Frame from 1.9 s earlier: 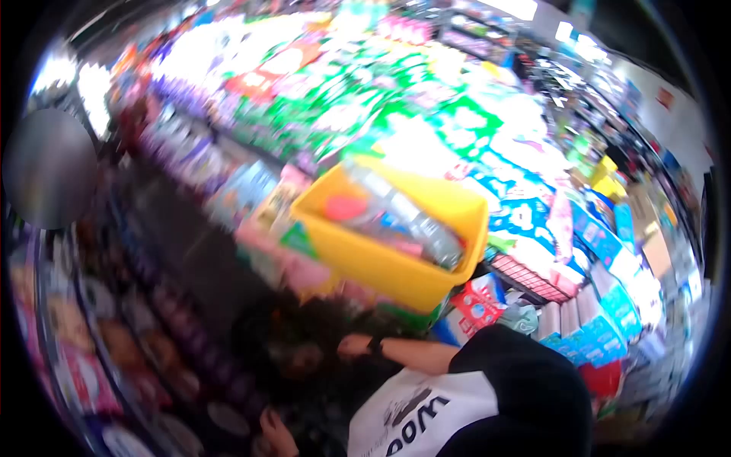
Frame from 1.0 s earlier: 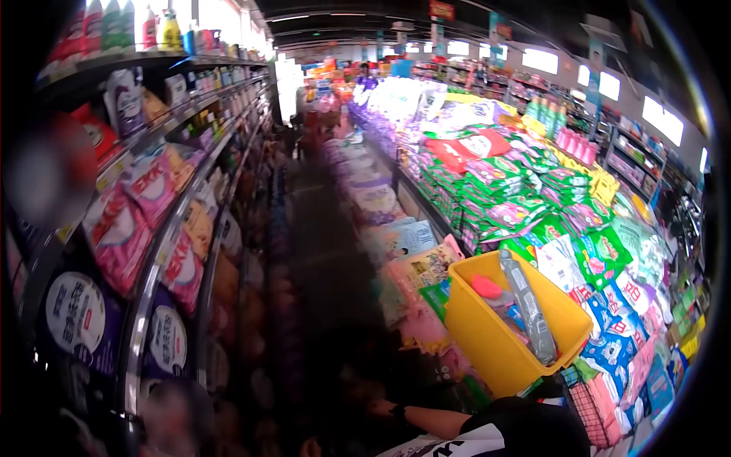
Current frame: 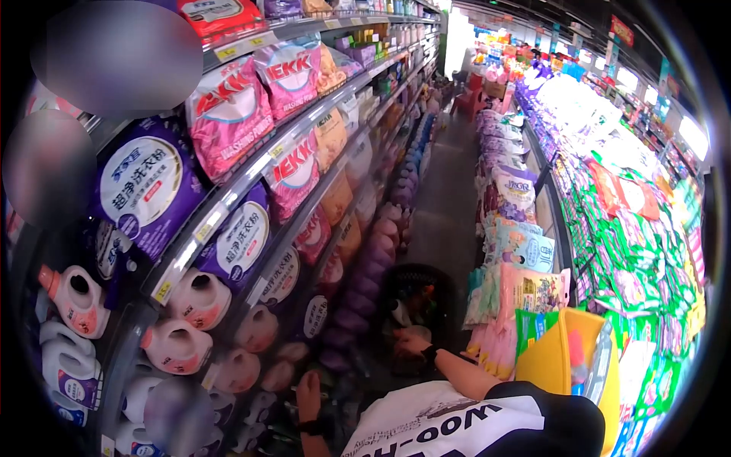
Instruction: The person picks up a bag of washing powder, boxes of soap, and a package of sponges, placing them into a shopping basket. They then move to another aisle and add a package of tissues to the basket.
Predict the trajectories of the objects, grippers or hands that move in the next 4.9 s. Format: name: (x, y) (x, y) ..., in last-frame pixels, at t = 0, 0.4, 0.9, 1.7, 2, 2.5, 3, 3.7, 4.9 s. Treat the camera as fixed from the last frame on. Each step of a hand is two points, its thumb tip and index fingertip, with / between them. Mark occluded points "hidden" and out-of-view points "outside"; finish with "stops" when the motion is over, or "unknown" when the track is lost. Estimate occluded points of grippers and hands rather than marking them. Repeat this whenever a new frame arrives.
purple bag of washing powder: (238, 240) (238, 240) (238, 240) (238, 240) (238, 243) (294, 291) (441, 340) (419, 314) (419, 314)
left hand: (315, 374)/(314, 369) (391, 316)/(388, 317) (391, 298)/(387, 302) (261, 283)/(235, 292) (209, 250)/(198, 255) (305, 317)/(295, 322) (416, 332)/(408, 331) (393, 307)/(391, 312) (233, 272)/(214, 278)
right hand: (398, 342)/(394, 344) (433, 300)/(428, 304) (441, 281)/(435, 286) (346, 258)/(337, 248) (255, 210)/(261, 187) (336, 259)/(335, 253) (457, 308)/(454, 303) (446, 280)/(447, 279) (416, 281)/(414, 284)

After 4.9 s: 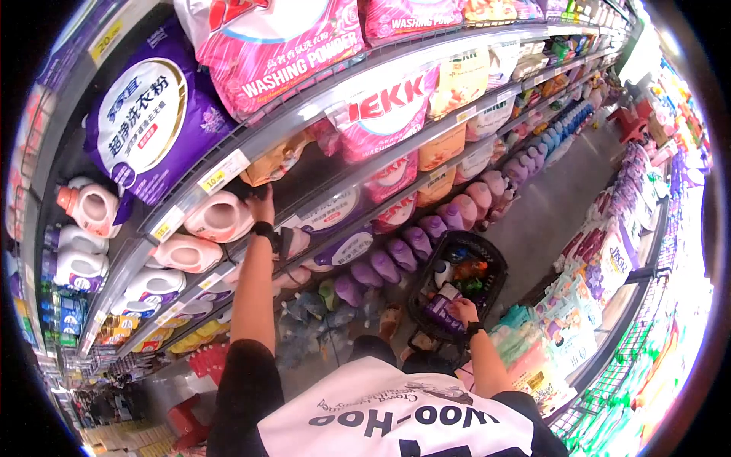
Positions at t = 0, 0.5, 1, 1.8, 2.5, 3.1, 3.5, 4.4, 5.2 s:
black plastic shopping basket: (458, 286) (458, 286) (458, 286) (458, 286) (458, 286) (458, 286) (458, 286) (458, 286) (533, 247)
left hand: (275, 188)/(254, 185) (268, 165)/(273, 172) (384, 207)/(375, 195) (443, 296)/(440, 292) (470, 277)/(467, 274) (488, 266)/(488, 266) (464, 257)/(465, 256) (387, 239)/(393, 241) (417, 208)/(418, 208)
right hand: (457, 297)/(453, 297) (454, 311)/(451, 310) (466, 318)/(463, 315) (504, 334)/(500, 331) (508, 336)/(504, 333) (520, 343)/(515, 338) (522, 320)/(519, 318) (484, 291)/(481, 291) (521, 259)/(516, 257)

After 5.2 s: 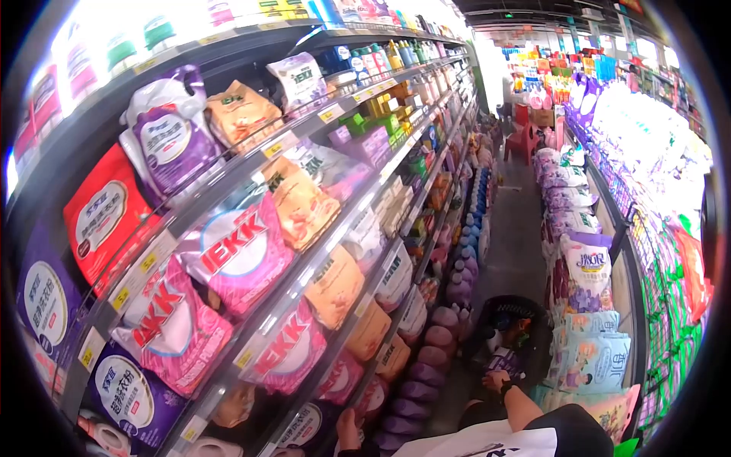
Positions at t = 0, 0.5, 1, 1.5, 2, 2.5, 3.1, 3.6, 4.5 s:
black plastic shopping basket: (506, 340) (524, 305) (523, 309) stops
purple soap box: (365, 151) (365, 151) (365, 151) (365, 151) (365, 151) (365, 151) (356, 148) (359, 150) (451, 189)
left hand: (350, 407)/(354, 405) (416, 343)/(418, 345) (417, 344)/(419, 345) (415, 339)/(415, 339) (418, 244)/(415, 247) (379, 148)/(361, 144) (370, 152)/(357, 146) (368, 160)/(343, 146) (467, 178)/(444, 162)
right hand: (488, 370)/(483, 373) (517, 324)/(513, 330) (505, 320)/(502, 323) (495, 303)/(492, 305) (454, 220)/(451, 220) (389, 144)/(383, 130) (365, 158)/(354, 147) (372, 150)/(361, 142) (475, 176)/(462, 141)

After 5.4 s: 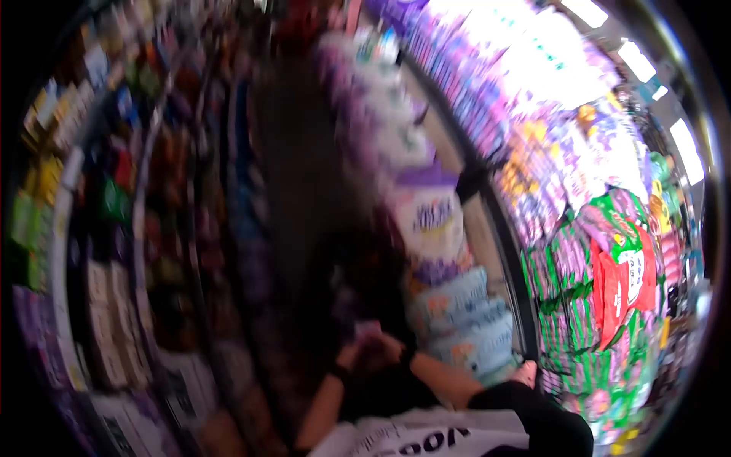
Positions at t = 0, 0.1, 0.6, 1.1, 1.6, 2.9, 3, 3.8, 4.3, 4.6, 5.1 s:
purple soap box: (368, 334) (363, 338) (350, 327) (318, 302) (321, 294) stops
purple soap box: (34, 314) (34, 314) (34, 314) (34, 314) (34, 314) (360, 312) (357, 309) (349, 299) (344, 293) stops
beige soap box: (115, 363) (115, 363) (115, 363) (115, 363) (115, 363) (115, 363) (115, 363) (121, 356) (176, 354) (299, 336) (347, 302)
left hand: (362, 333)/(369, 336) (356, 339)/(362, 344) (336, 322)/(336, 325) (241, 340)/(229, 334) unknown
right hand: (370, 332)/(361, 337) (364, 336)/(355, 342) (343, 315)/(341, 314) (290, 301)/(285, 281) (40, 313)/(24, 276) (350, 313)/(355, 301) (347, 310)/(351, 298) (122, 329)/(114, 327) (185, 352)/(158, 327) (300, 336)/(297, 321) (348, 301)/(354, 294)

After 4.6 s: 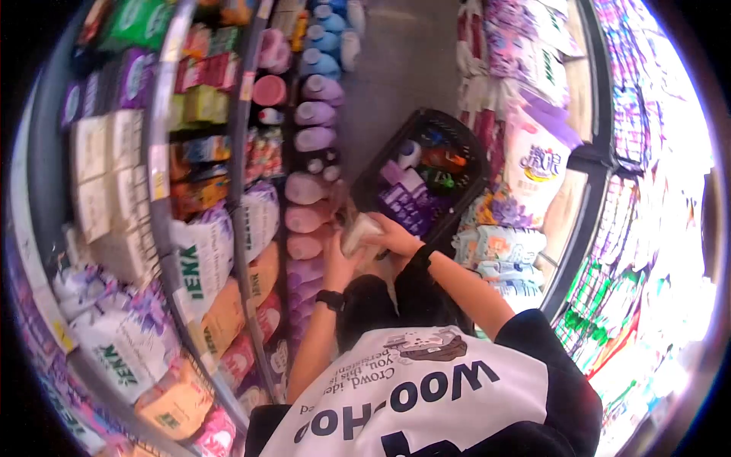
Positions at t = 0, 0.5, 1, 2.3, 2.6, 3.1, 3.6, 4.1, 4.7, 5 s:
beige soap box: (361, 234) (414, 200) (416, 171) (412, 155) stops
blue and orange soap packs: (202, 151) (202, 151) (202, 151) (202, 149) (210, 156) (231, 179) (199, 159) (197, 157) (319, 172) (380, 185)
left hand: (358, 247)/(341, 227) (364, 256)/(356, 249) (297, 237)/(289, 231) (224, 174)/(219, 169) (216, 169)/(219, 164) (238, 195)/(240, 185) (204, 163)/(206, 157) (211, 162)/(210, 162) (313, 185)/(321, 184) (378, 192)/(376, 194)
right hand: (366, 239)/(366, 216) (420, 201)/(428, 195) (392, 180)/(390, 176) (225, 152)/(217, 138) (231, 165)/(224, 146) (250, 189)/(243, 170) (225, 167)/(213, 151) (219, 161)/(209, 146) (336, 191)/(327, 182) (395, 207)/(393, 191)

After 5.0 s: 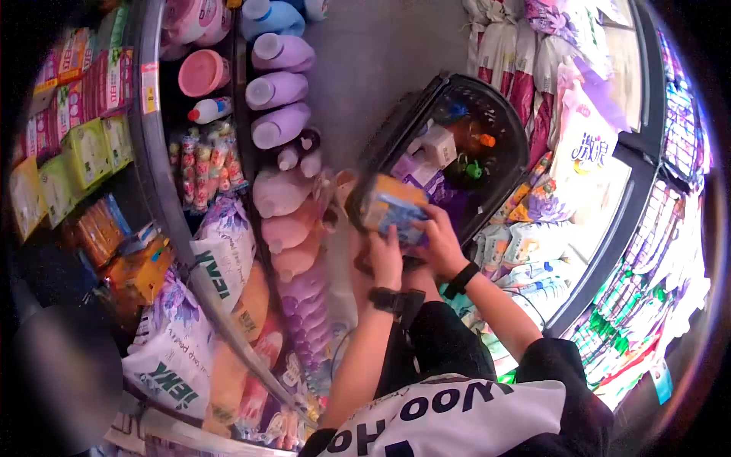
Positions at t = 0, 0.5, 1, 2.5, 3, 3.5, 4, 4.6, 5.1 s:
blue and orange soap packs: (395, 210) (425, 207) stops
left hand: (393, 221)/(388, 219) (427, 227)/(419, 219) (357, 282)/(359, 270) (307, 272)/(317, 267) (356, 233)/(357, 230) (364, 240)/(377, 242) (441, 261)/(459, 265) (284, 351)/(290, 324) unknown
right hand: (420, 240)/(418, 220) (436, 243)/(444, 223) (465, 254)/(464, 246) (541, 333)/(538, 319) (574, 272)/(566, 264) (580, 261)/(572, 254) (587, 236)/(580, 231) (592, 184)/(577, 174) unknown

